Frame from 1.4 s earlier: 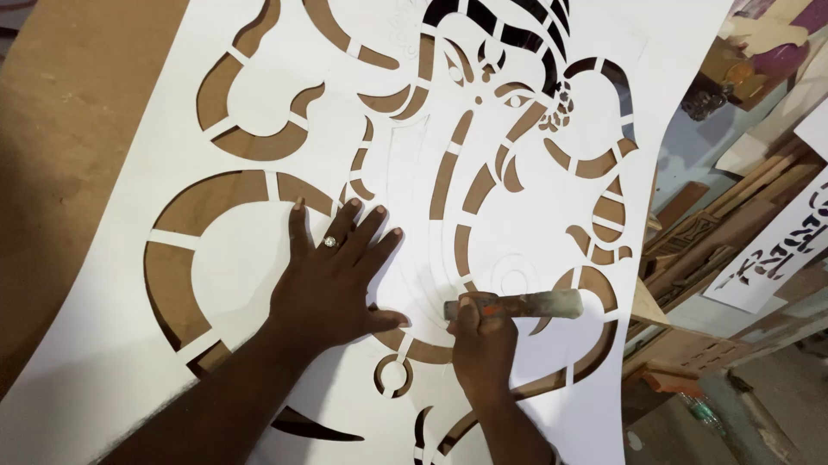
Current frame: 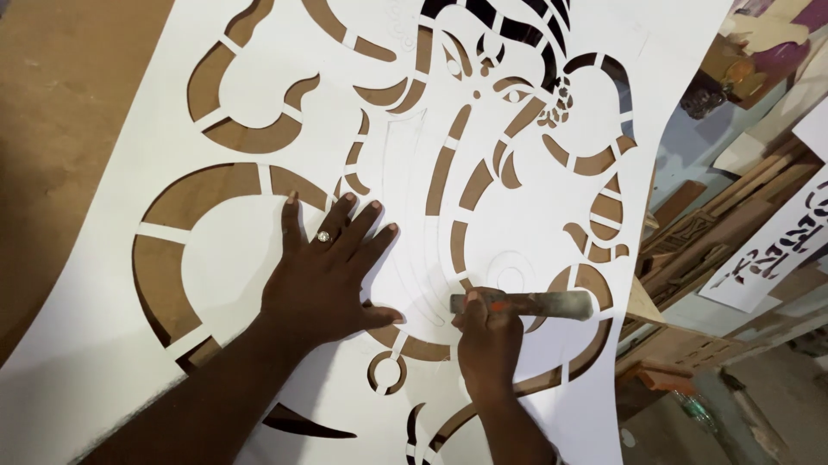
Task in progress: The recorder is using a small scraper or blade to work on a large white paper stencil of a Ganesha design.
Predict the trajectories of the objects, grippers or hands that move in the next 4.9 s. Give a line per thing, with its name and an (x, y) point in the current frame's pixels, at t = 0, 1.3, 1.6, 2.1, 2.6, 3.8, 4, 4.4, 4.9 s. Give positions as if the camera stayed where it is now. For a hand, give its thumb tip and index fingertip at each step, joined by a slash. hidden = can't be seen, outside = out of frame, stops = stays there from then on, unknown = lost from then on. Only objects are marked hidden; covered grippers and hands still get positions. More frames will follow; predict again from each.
flat metal cutting blade with red mark: (521, 304) (517, 230) (509, 219) (507, 212) (502, 209) (497, 227) (497, 232) (495, 239) (491, 249)
right hand: (475, 299)/(459, 304) (469, 230)/(458, 243) (461, 221)/(452, 245) (460, 217)/(450, 237) (455, 218)/(448, 233) (453, 243)/(452, 258) (452, 250)/(451, 260) (452, 259)/(458, 279) (454, 273)/(466, 290)

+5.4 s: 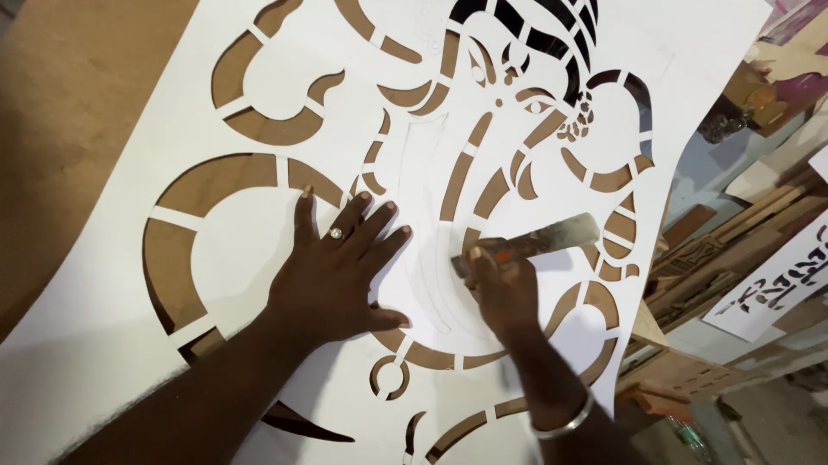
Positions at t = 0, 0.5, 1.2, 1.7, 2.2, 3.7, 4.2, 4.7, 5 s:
flat metal cutting blade with red mark: (525, 245) (513, 225) (503, 215) (500, 223) (497, 234) (491, 272) (521, 264) (526, 265) (529, 273)
left hand: (401, 325)/(401, 230) (405, 325)/(402, 229) (402, 324)/(402, 230) (401, 323)/(399, 229) (399, 323)/(400, 228) (399, 324)/(401, 223) (398, 321)/(399, 224) (410, 305)/(405, 223) (441, 274)/(450, 238)
right hand: (475, 252)/(467, 272) (462, 226)/(452, 245) (458, 223)/(449, 238) (452, 234)/(447, 249) (452, 247)/(448, 258) (455, 292)/(460, 304) (472, 273)/(468, 280) (475, 273)/(469, 273) (481, 275)/(471, 270)

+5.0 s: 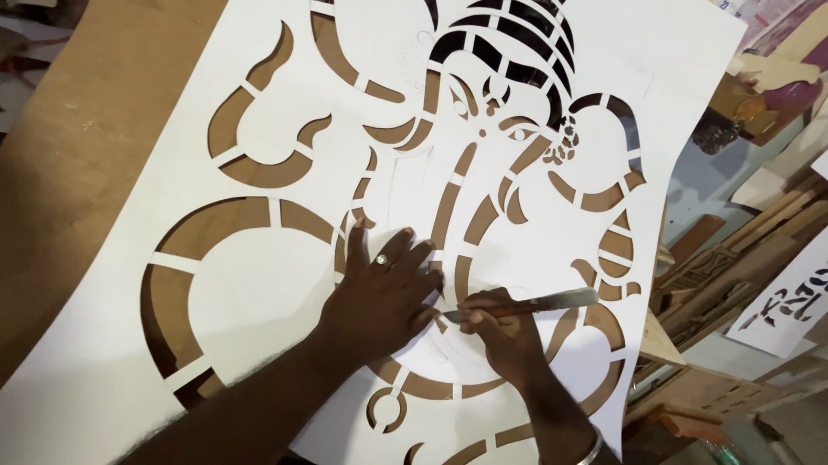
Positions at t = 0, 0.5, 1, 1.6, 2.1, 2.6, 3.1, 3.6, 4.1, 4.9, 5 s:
flat metal cutting blade with red mark: (521, 306) (539, 303) (532, 306) (539, 324) (501, 246) (420, 157) (412, 154) (404, 148) (427, 149) (418, 155) (416, 157)
curved white paper cutout strip: (435, 297) (353, 283) (375, 422) stops
left hand: (430, 314)/(436, 278) (406, 355)/(396, 344) (389, 356)/(390, 275) (391, 333)/(370, 250) (368, 289)/(353, 214) (364, 290)/(351, 218) (362, 288)/(351, 216) stops
right hand: (474, 311)/(465, 307) (494, 305)/(483, 297) (486, 302)/(478, 292) (494, 309)/(490, 299) (456, 257)/(446, 254) (386, 186)/(387, 188) (384, 184)/(386, 186) (387, 185)/(393, 187) (411, 185)/(422, 187) (382, 187)/(388, 196) (384, 187)/(387, 188)

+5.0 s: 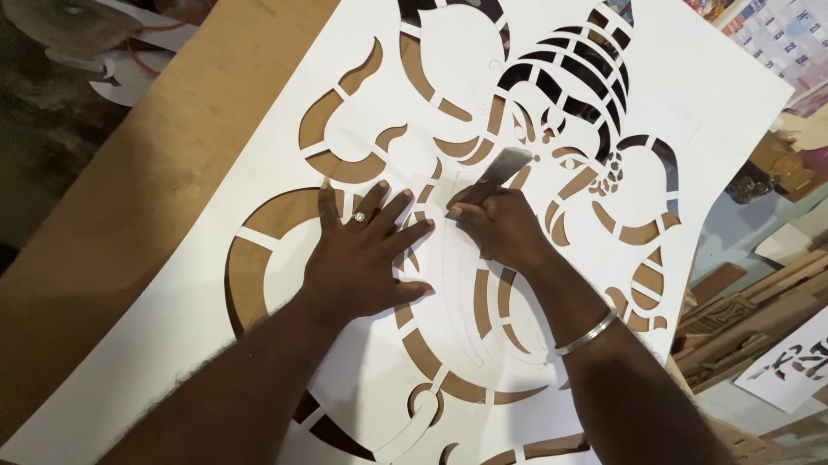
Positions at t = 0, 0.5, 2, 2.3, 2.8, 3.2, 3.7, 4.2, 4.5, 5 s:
flat metal cutting blade with red mark: (489, 182) (480, 184) (492, 256) (487, 263) (460, 270) (478, 262) (484, 251) (478, 253) (456, 260) (479, 247)
left hand: (426, 292)/(426, 222) (414, 285)/(408, 209) stops
right hand: (455, 205)/(457, 207) (462, 211)/(465, 214) (460, 274)/(452, 276) (458, 280)/(452, 287) (450, 282)/(450, 275) (464, 282)/(465, 273) (454, 269)/(447, 275) (447, 271)/(441, 273) (445, 279)/(445, 268) (461, 271)/(464, 265)

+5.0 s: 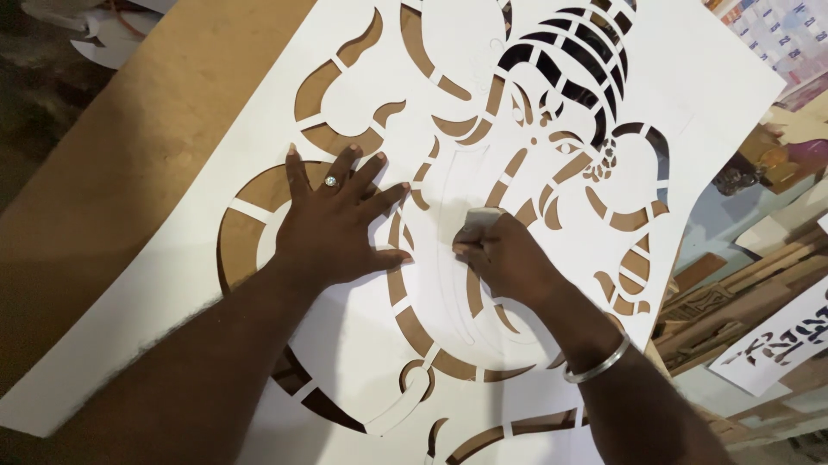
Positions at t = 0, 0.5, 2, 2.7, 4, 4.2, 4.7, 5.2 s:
flat metal cutting blade with red mark: (476, 227) (512, 285) (489, 337) (492, 331) (479, 320) (476, 318) (484, 315) (557, 296)
right hand: (457, 251)/(459, 245) (471, 291)/(467, 293) (450, 331)/(453, 320) (470, 323)/(466, 314) (451, 316)/(452, 309) (467, 328)/(455, 308) (475, 322)/(463, 301) (487, 297)/(484, 297)

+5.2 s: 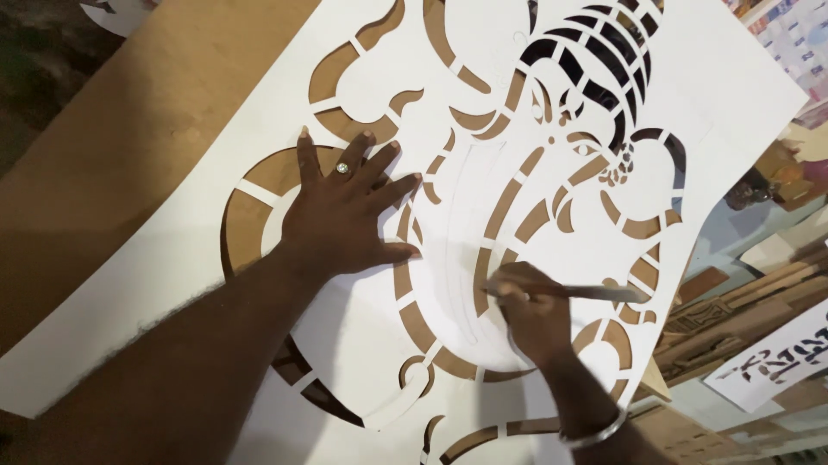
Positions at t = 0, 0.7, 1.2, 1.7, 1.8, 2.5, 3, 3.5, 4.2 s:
flat metal cutting blade with red mark: (564, 291) (514, 254) (513, 250) (505, 234) (506, 231) (505, 249) (519, 245) (513, 244) (505, 243)
right hand: (493, 288)/(489, 288) (468, 251)/(458, 258) (464, 248)/(457, 259) (463, 240)/(455, 255) (463, 240)/(457, 258) (462, 261)/(457, 279) (469, 246)/(460, 259) (463, 245)/(454, 257) (459, 245)/(452, 258)

